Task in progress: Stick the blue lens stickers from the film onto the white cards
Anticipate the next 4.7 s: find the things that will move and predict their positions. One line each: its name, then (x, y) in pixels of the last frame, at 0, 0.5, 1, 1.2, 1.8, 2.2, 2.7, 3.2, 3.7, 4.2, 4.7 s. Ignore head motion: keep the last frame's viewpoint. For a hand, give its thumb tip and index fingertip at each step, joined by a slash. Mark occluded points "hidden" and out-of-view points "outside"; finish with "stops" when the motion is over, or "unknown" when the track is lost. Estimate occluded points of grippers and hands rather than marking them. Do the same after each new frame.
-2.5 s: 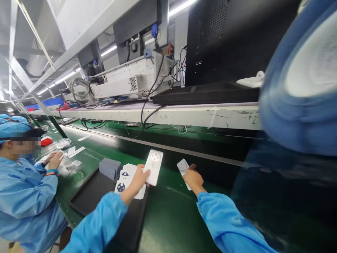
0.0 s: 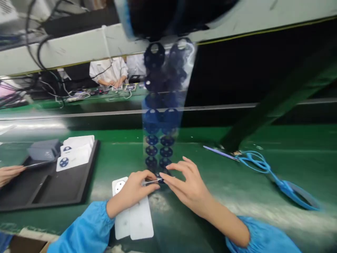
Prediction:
white card: (140, 214) (140, 214) (140, 214) (137, 204) (139, 208) (140, 207) (141, 208) (142, 209) (142, 209) (142, 212) (142, 213)
clear film strip of blue stickers: (163, 116) (163, 111) (164, 121) (164, 124) (165, 154) stops
blue lens sticker: (160, 179) (161, 183) (165, 203) (162, 195) (143, 206) stops
left hand: (159, 184)/(158, 181) (158, 184)/(157, 184) (165, 206)/(166, 206) (153, 219)/(152, 194) (139, 238)/(145, 227) (137, 233)/(143, 222) (138, 235)/(145, 222) (140, 236)/(146, 223) (141, 232)/(146, 221) (138, 231)/(144, 222) (138, 232)/(145, 222)
right hand: (171, 178)/(162, 176) (164, 181)/(164, 181) (165, 199)/(164, 203) (168, 190)/(166, 194) (145, 198)/(145, 199) (146, 196)/(146, 198) stops

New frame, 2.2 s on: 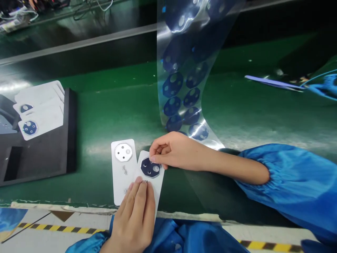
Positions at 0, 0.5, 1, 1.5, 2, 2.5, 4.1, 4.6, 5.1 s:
white card: (148, 183) (148, 179) (150, 178) (150, 178) (149, 179) (149, 180) (148, 175) (111, 189) (40, 123)
blue lens sticker: (151, 167) (152, 168) (152, 168) (152, 168) (152, 169) (152, 169) (154, 163) (108, 151) (62, 138)
left hand: (146, 201)/(151, 188) (147, 201)/(154, 187) (150, 201)/(155, 188) (150, 198)/(155, 186) (145, 197)/(153, 187) (145, 197)/(154, 187) (156, 183)/(153, 175) (75, 223)/(92, 201) (25, 118)/(21, 119)
right hand: (153, 160)/(153, 163) (156, 161)/(155, 164) (155, 160)/(154, 164) (155, 160)/(154, 163) (155, 160)/(154, 164) (154, 160)/(153, 164) (164, 175)/(147, 171) unknown

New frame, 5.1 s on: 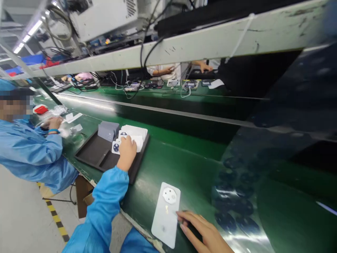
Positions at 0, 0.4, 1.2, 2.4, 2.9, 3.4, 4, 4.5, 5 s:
white card: (166, 214) (167, 205) (185, 234) (185, 234) (182, 225) (161, 218) (162, 220) stops
clear film strip of blue stickers: (261, 141) (261, 141) (291, 147) (264, 150) (244, 192) stops
blue lens sticker: (134, 154) (121, 138) stops
blue lens sticker: hidden (226, 216) (224, 208) (230, 219) outside outside (176, 229) stops
left hand: (132, 140)/(129, 139) (175, 236)/(176, 211) (225, 219)/(218, 197) (220, 223)/(224, 199) outside/(195, 240) outside/(179, 236) (164, 246)/(166, 232) (166, 246)/(169, 228) (166, 247)/(170, 229)
right hand: (183, 223)/(174, 218) (242, 221)/(235, 205) (233, 223)/(232, 213) (233, 229)/(230, 229) outside outside (183, 232)/(185, 230) (185, 233)/(189, 234) (187, 233)/(190, 235)

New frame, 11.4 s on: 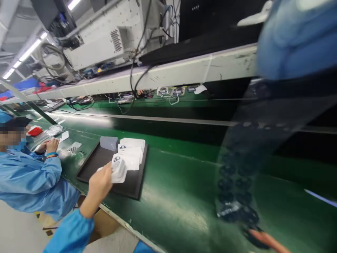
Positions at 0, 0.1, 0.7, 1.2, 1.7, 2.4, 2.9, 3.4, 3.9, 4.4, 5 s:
clear film strip of blue stickers: (247, 144) (247, 144) (247, 144) (247, 144) (239, 145) (252, 130) (262, 128) (263, 139) (253, 143) (252, 138) (250, 129)
stack of white cards: (115, 170) (142, 195) outside (187, 225) (191, 233) (191, 238) stops
blue lens sticker: hidden hidden hidden hidden (246, 199) (238, 188) (248, 199) (244, 203) (247, 206) (248, 205) (244, 202)
left hand: (111, 173)/(113, 170) (132, 196)/(135, 190) outside (207, 232)/(193, 223) (200, 222)/(192, 206) (229, 197)/(219, 181) (232, 199)/(221, 184) (237, 205)/(227, 190) (235, 204)/(225, 188) (235, 205)/(224, 187) (233, 204)/(210, 172)

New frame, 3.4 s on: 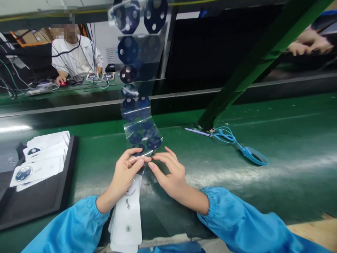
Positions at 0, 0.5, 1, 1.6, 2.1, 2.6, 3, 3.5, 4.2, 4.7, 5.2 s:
clear film strip of blue stickers: (138, 88) (136, 96) (137, 93) (137, 87) (142, 85) (140, 91) (142, 95) (139, 109) stops
stack of white cards: (127, 212) (127, 212) (127, 212) (127, 212) (127, 212) (127, 212) (127, 212) (127, 212) (127, 196) (129, 208) (131, 205)
blue lens sticker: (150, 155) (152, 156) (154, 155) (153, 154) (151, 157) (148, 159) (151, 159) (125, 165) (123, 173) (118, 191) (124, 195)
left hand: (145, 159)/(141, 151) (144, 159)/(141, 150) (145, 160)/(140, 149) (144, 160)/(131, 141) (139, 158)/(134, 155) (144, 162)/(143, 164) (146, 164)/(144, 167) (122, 165)/(118, 168) (120, 172)/(116, 175) (116, 190)/(108, 194) (123, 191)/(113, 198)
right hand: (152, 162)/(151, 160) (152, 160)/(151, 160) (155, 159)/(152, 162) (152, 160)/(153, 161) (154, 154)/(151, 155) (152, 159)/(150, 157) (147, 163)/(151, 154) (158, 157)/(168, 138) (115, 218)/(125, 199) (144, 203)/(133, 196) (139, 206)/(134, 194)

